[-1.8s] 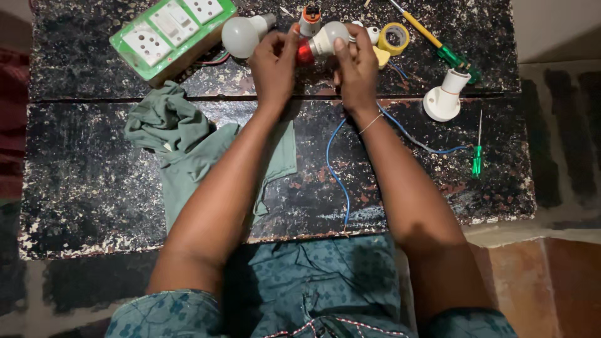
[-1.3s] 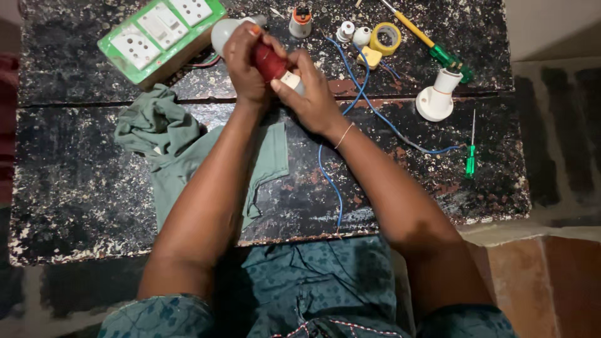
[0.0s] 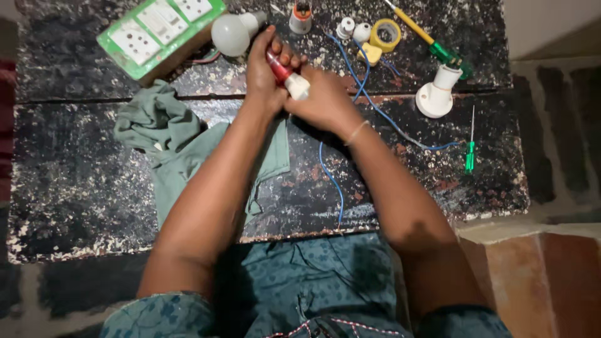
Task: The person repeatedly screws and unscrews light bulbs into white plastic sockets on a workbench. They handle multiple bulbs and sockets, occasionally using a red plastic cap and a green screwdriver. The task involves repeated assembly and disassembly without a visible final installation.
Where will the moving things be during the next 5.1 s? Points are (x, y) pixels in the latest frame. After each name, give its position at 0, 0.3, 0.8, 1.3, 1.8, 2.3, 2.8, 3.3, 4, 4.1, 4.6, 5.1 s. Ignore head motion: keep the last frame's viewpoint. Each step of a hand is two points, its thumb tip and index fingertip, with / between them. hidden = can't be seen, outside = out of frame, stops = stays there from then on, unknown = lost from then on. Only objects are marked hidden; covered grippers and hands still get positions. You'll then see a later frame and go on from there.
small white light bulb: (300, 88) (350, 53) (439, 26) (430, 34) (418, 43) stops
red plastic bulb socket: (279, 69) (298, 72) (308, 93) stops
white socket body with orange ring: (300, 18) (300, 18) (300, 18) (300, 18) (314, 35) (300, 37) (306, 39) (303, 35) (305, 36) (305, 36) (305, 36) (292, 53)
white socket cap: (362, 32) (362, 32) (362, 32) (362, 32) (370, 28) (358, 18) (342, 22) (326, 30) (324, 33) (324, 32) (326, 32) (309, 50)
left hand: (269, 26)/(273, 49) (295, 30)/(301, 42) (304, 39)/(302, 35) (317, 41)/outside (315, 53)/(307, 17) (307, 45)/(297, 13) (312, 52)/(308, 24) (309, 47)/(307, 18) (307, 53)/(313, 17) (306, 53)/(313, 18) (311, 54)/(312, 20) (283, 25)/(307, 32)
right hand: (286, 101)/(299, 85) (333, 59)/(343, 47) (426, 19)/(444, 13) (413, 25)/(420, 5) (369, 31)/(376, 13) (374, 13)/(367, 1) (350, 25)/(349, 11) (322, 45)/(328, 23) (324, 46)/(324, 22) (325, 45)/(325, 23) (321, 39)/(326, 20) (298, 62)/(308, 35)

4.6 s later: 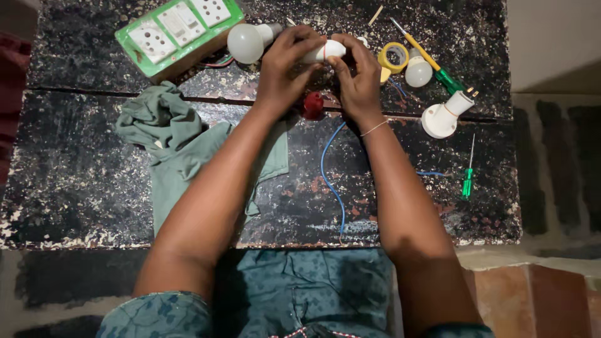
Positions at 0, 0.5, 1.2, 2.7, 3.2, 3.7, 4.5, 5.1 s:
white socket body with orange ring: (316, 53) (301, 66) (308, 70) (299, 56) (304, 63) (309, 62) (283, 34) (304, 52)
white socket cap: (335, 51) (318, 65) (322, 73) (315, 54) (316, 65) (324, 63) (296, 49) hidden
left hand: (318, 69)/(322, 38) (294, 40)/(315, 48) (303, 41)/(322, 56) (287, 34)/(309, 29) (295, 37)/(319, 39) (303, 41)/(316, 25) (289, 32)/(303, 22) (283, 32)/(310, 29)
right hand: (329, 57)/(335, 39) (306, 75)/(318, 52) (307, 81)/(319, 56) (317, 63)/(323, 42) (311, 65)/(317, 52) (319, 57)/(320, 51) (397, 39)/(410, 32) (416, 68)/(431, 57)

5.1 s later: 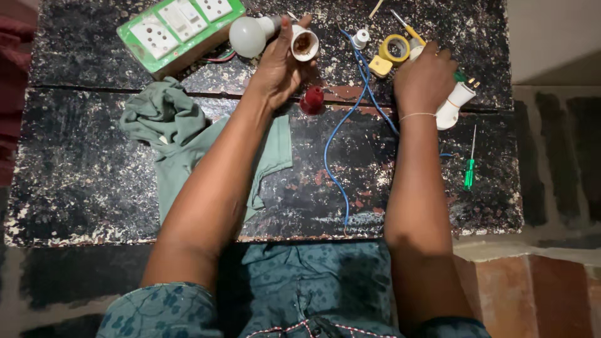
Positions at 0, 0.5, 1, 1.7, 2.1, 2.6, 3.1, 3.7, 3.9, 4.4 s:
small white light bulb: (417, 51) (407, 23) (323, 51) (321, 53) (314, 56) (316, 51) (312, 52) (324, 46) (317, 44) (312, 48)
white socket body with orange ring: (303, 45) (302, 41) (298, 41) (300, 42) (297, 40) (297, 33) (295, 32) (300, 35) (296, 32) (293, 37)
left hand: (282, 24)/(309, 22) (280, 21)/(305, 17) (276, 22)/(298, 18) (284, 27)/(299, 12) (286, 25)/(291, 8) (283, 19)/(299, 11) (283, 17)/(295, 14) (280, 21)/(297, 20) (274, 13)/(298, 22) (273, 14)/(292, 21)
right hand: (416, 61)/(431, 49) (397, 40)/(419, 8) (317, 66)/(332, 38) (310, 66)/(328, 42) (304, 71)/(319, 39) (305, 68)/(316, 38) (298, 67)/(315, 35) (311, 53)/(330, 23) (316, 58)/(325, 25) (311, 62)/(317, 32)

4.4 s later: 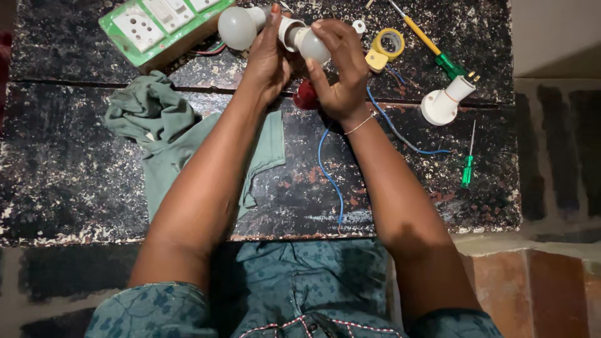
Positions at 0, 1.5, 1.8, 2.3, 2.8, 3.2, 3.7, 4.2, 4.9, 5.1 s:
small white light bulb: (310, 43) (301, 56) (305, 49) (330, 43) (330, 54) (336, 48) (318, 52) (313, 57) (307, 59) (305, 60)
white socket body with orange ring: (290, 33) (286, 36) (285, 32) (304, 30) (304, 49) (301, 45) (300, 48) (297, 51) (293, 50) (291, 48)
white socket cap: hidden hidden (264, 18) (290, 21) hidden hidden hidden hidden hidden hidden
left hand: (270, 9)/(289, 16) (271, 12)/(285, 16) (267, 11)/(281, 8) (288, 28)/(299, 5) (307, 54)/(308, 32) (307, 47)/(302, 35) (310, 49)/(304, 37) (309, 47)/(302, 39) (311, 56)/(300, 44) (310, 48)/(297, 38)
right hand: (308, 58)/(315, 28) (291, 73)/(306, 37) (294, 69)/(312, 32) (323, 53)/(336, 20) (325, 63)/(335, 33) (333, 58)/(344, 29) (309, 63)/(322, 34) (303, 69)/(315, 39) (296, 77)/(306, 41) (294, 76)/(308, 43)

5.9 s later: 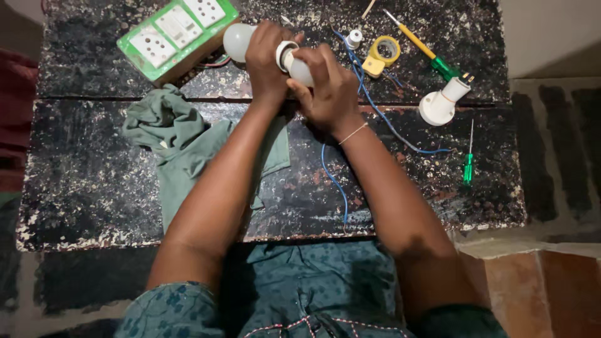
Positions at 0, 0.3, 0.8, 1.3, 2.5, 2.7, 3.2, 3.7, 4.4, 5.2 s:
small white light bulb: (300, 69) (303, 63) (306, 67) (305, 66) (313, 58) (315, 57) (361, 45) (329, 65) stops
white socket body with orange ring: (285, 55) (282, 50) (282, 51) (290, 57) (290, 47) (290, 46) (282, 37) (296, 35) (303, 58) (282, 63)
left hand: (302, 36)/(287, 42) (301, 34)/(283, 40) (300, 39)/(286, 40) (300, 51)/(291, 44) (301, 50)/(294, 28) (299, 47)/(297, 28) (302, 41)/(278, 23) (304, 41)/(291, 20) (287, 40)/(289, 5) (270, 44)/(287, 44)
right hand: (286, 80)/(302, 52) (287, 79)/(305, 43) (291, 75)/(310, 51) (294, 76)/(305, 49) (299, 58)/(316, 40) (300, 58)/(317, 39) (348, 36)/(363, 30) (321, 62)/(330, 51) (300, 69)/(314, 44) (325, 70)/(327, 46)

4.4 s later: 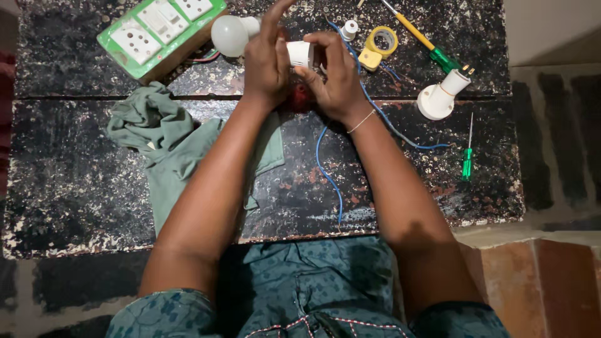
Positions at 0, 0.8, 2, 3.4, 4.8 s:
white socket body with orange ring: (300, 54) (278, 58) (290, 42) (297, 39) (278, 35)
left hand: (283, 35)/outside (265, 39)/(283, 39) (267, 20)/(285, 23) outside (260, 15)/(277, 23)
right hand: (296, 66)/(311, 39) (322, 65)/(325, 41) (296, 64)/(301, 40) (304, 60)/(311, 51) (300, 45)/(313, 33)

